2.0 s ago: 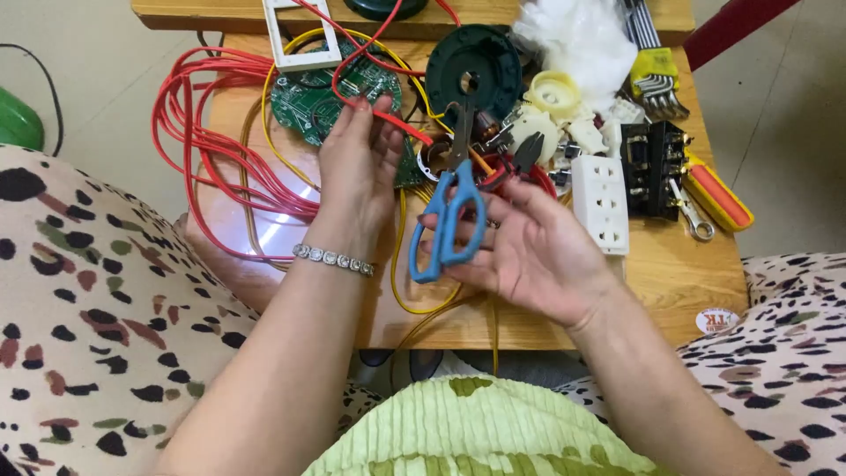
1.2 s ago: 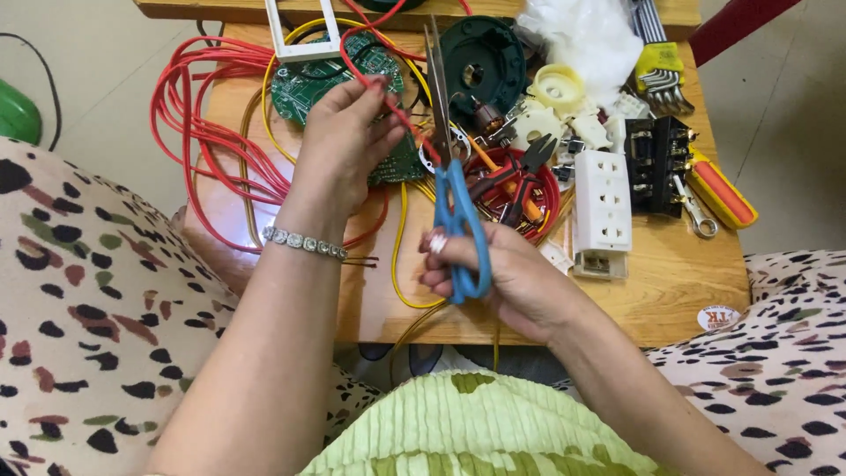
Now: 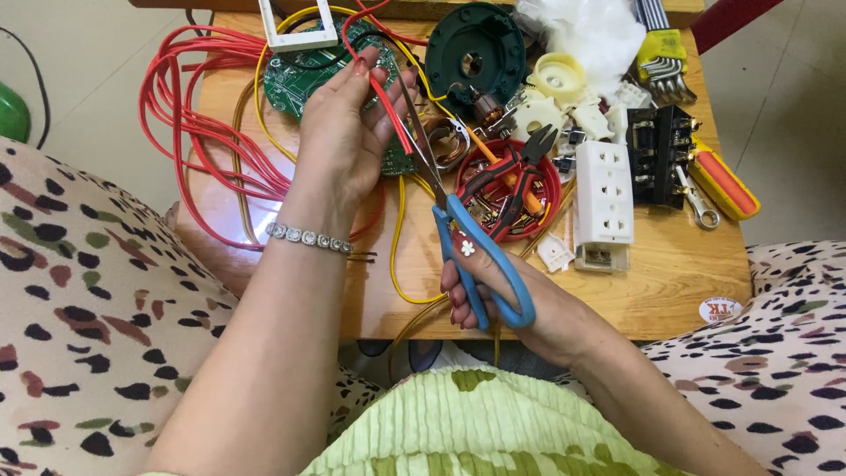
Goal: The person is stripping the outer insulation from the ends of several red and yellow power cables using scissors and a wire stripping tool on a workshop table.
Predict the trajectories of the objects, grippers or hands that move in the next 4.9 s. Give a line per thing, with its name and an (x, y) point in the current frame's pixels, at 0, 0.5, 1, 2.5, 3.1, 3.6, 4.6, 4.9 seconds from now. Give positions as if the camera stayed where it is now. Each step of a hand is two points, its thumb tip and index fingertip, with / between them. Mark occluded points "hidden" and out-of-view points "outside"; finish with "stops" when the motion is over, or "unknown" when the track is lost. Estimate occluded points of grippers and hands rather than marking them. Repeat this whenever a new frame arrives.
red twin power cable: (377, 89) (379, 89) (384, 89) (387, 91) (384, 89) (394, 90) (401, 86) (405, 88)
left hand: (361, 68)/(371, 51) (360, 69)/(369, 52) (367, 70)/(375, 55) (370, 73)/(381, 55) (369, 70)/(382, 50) (388, 73)/(399, 55) (395, 76)/(409, 54) (401, 81)/(416, 61)
right hand: (461, 247)/(446, 288) (461, 245)/(449, 286) (461, 247)/(449, 286) (462, 244)/(456, 287) (454, 244)/(460, 293) (460, 241)/(465, 289) (454, 231)/(463, 282) (461, 227)/(466, 283)

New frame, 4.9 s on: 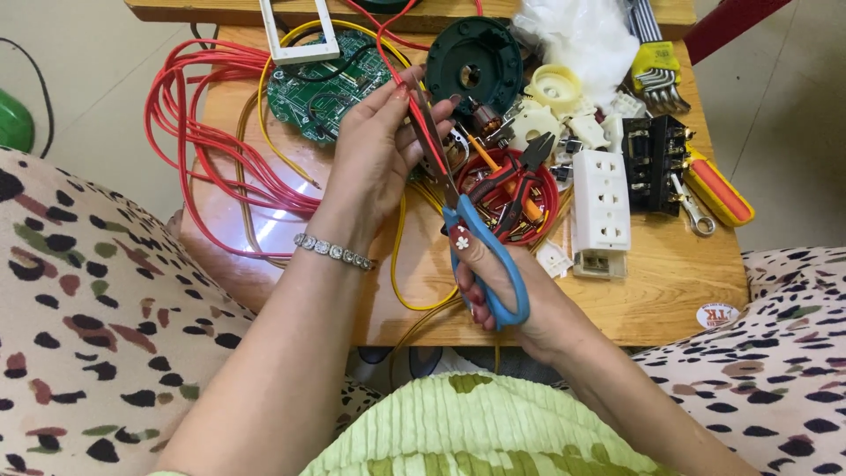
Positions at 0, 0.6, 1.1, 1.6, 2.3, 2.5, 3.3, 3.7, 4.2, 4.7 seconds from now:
blue-handled scissors: (456, 202) (570, 157) (647, 111) (600, 132) stops
red twin power cable: (407, 97) (369, 95) (411, 99) (428, 111) (432, 109) (428, 110) (451, 150) (472, 151) (467, 116) (482, 144)
left hand: (403, 90)/(418, 71) (349, 76)/(360, 66) (411, 87)/(415, 87) (418, 93)/(419, 107) (466, 120)/(454, 113) (456, 121)/(450, 116) (487, 161)/(486, 144) (474, 143)/(480, 135) (458, 127)/(472, 114) (494, 159)/(495, 134)
right hand: (463, 233)/(468, 289) (547, 192)/(548, 212) (628, 168)/(673, 171) (610, 174)/(618, 174) (489, 129)/(487, 127) (478, 153)/(475, 145) (512, 130)/(510, 143) (508, 141)/(508, 151) (548, 110)/(531, 120) (514, 131)/(518, 127)

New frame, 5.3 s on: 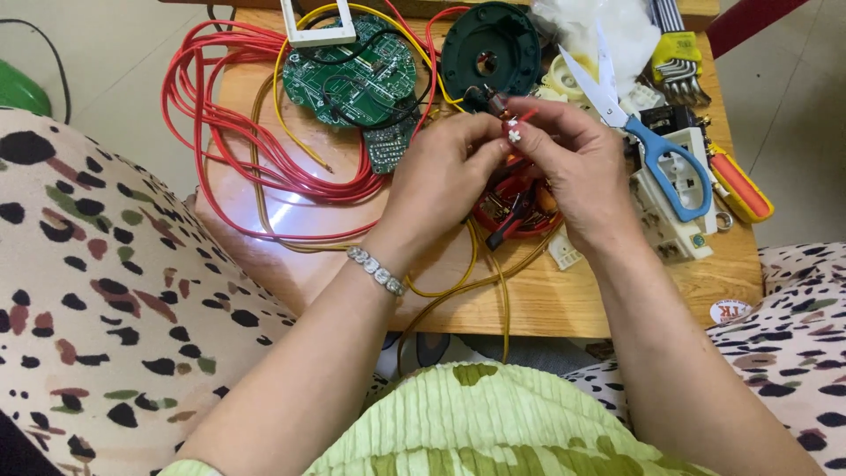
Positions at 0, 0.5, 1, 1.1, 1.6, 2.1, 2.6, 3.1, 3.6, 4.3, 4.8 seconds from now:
red twin power cable: (506, 123) (489, 125) (483, 123) (484, 124) (477, 99) (480, 87) (472, 72) (457, 68) (419, 111) (440, 114) (464, 150)
red and black pliers: (513, 198) (513, 198) (513, 198) (513, 198) (573, 124) (506, 137) (508, 125) (497, 140) (456, 145) (495, 136) (555, 116)
left hand: (503, 149)/(517, 141) (483, 135)/(496, 121) (477, 135)/(480, 124) (477, 135)/(481, 125) (475, 109)/(482, 103) (496, 93)/(505, 119) (479, 87)/(485, 69) (472, 77)/(481, 58) (454, 90)/(453, 117) (493, 95)/(496, 84) (481, 124)/(469, 129)
right hand: (508, 125)/(514, 104) (566, 114)/(550, 130) (532, 174)/(560, 204) (503, 184)/(554, 221) (564, 157)/(554, 164) (501, 157)/(487, 158) (498, 177)/(490, 153) (502, 160)/(461, 151) (450, 200)/(497, 160) (488, 195)/(473, 195) (508, 171)/(504, 159)

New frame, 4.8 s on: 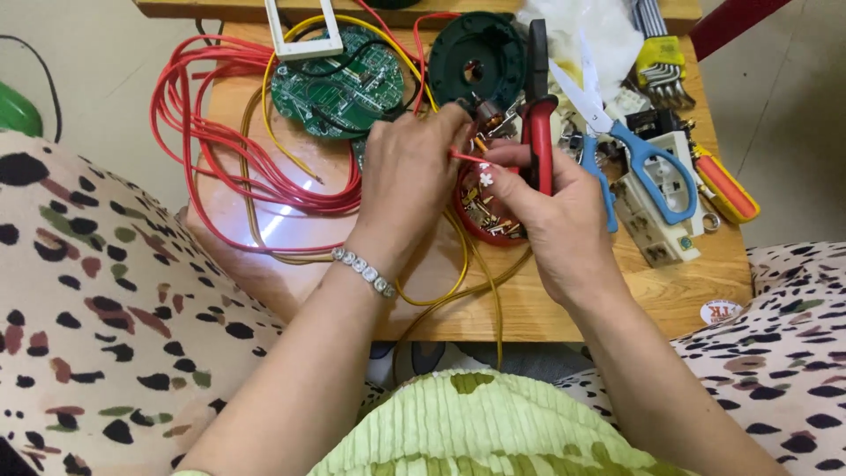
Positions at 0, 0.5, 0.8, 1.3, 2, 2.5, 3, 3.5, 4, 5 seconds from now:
red twin power cable: (453, 153) (500, 159) (499, 157) (459, 114) (456, 104) stops
red and black pliers: (538, 119) (587, 125) (569, 129) (547, 139) (499, 166) (498, 154) (497, 157) (499, 156) (499, 151) (505, 155)
left hand: (469, 128)/(458, 133) (503, 174)/(504, 163) (504, 172)/(505, 159) (468, 129)/(464, 122) (456, 114)/(456, 111) (460, 116)/(466, 113) (453, 122)/(460, 114) (448, 121)/(456, 109) (458, 119)/(466, 106) (454, 120)/(468, 113)
right hand: (496, 174)/(492, 161) (541, 157)/(545, 157) (529, 164)/(532, 167) (516, 173)/(506, 166) (497, 211)/(487, 211) (484, 203)/(485, 208) (482, 204)/(486, 220) (485, 199)/(487, 218) (494, 197)/(500, 203) (484, 214)/(484, 197)

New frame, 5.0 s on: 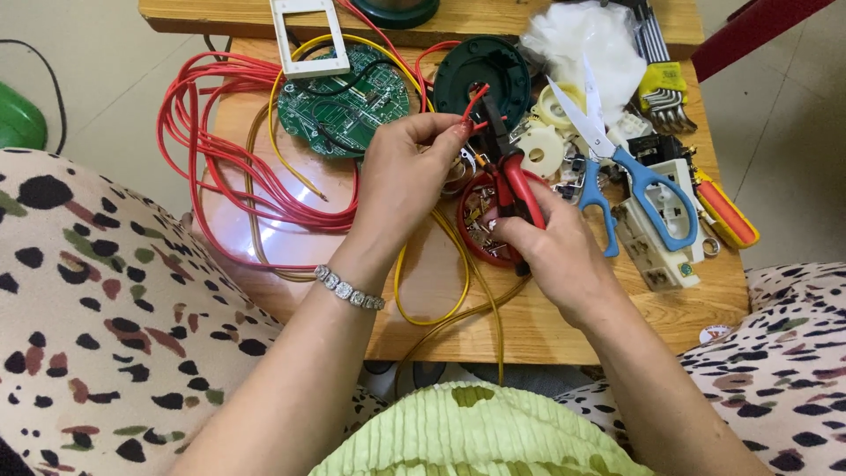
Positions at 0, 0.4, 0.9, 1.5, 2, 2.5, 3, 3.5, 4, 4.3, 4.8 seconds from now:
left hand: (458, 135)/(472, 128) (466, 135)/(471, 129) (462, 139)/(470, 147) (468, 136)/(464, 135) (468, 143)/(466, 136) (465, 130)/(458, 137) (476, 143)/(475, 111) (467, 129)/(459, 128) (465, 127)/(459, 136) (466, 128)/(463, 145) (472, 129)/(473, 137)
right hand: (487, 228)/(486, 210) (485, 231)/(479, 225) (478, 226)/(477, 230) (500, 217)/(482, 201) (502, 216)/(484, 202) (504, 216)/(485, 205) (513, 205)/(493, 190) (503, 205)/(479, 200) (500, 209)/(482, 195) (499, 210)/(479, 197) (512, 198)/(485, 188)

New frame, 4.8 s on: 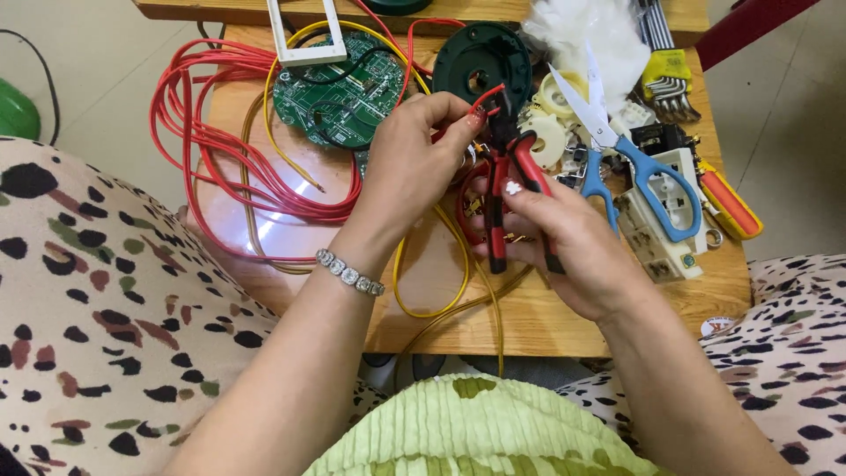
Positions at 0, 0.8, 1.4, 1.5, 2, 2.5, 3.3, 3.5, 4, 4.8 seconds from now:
left hand: (475, 122)/(476, 130) (473, 120)/(470, 116) (472, 107)/(473, 108) (472, 107)/(471, 116) (476, 117)/(480, 121) (480, 121)/(479, 128) (478, 122)/(475, 129) (477, 126)/(471, 129) (481, 119)/(477, 116) (482, 114)/(470, 117)
right hand: (516, 192)/(487, 183) (522, 196)/(500, 181) (538, 180)/(485, 167) (530, 191)/(490, 176) (511, 199)/(494, 165) (515, 196)/(495, 160) (518, 199)/(497, 166) (517, 196)/(492, 172) (523, 194)/(500, 161) (527, 190)/(502, 156)

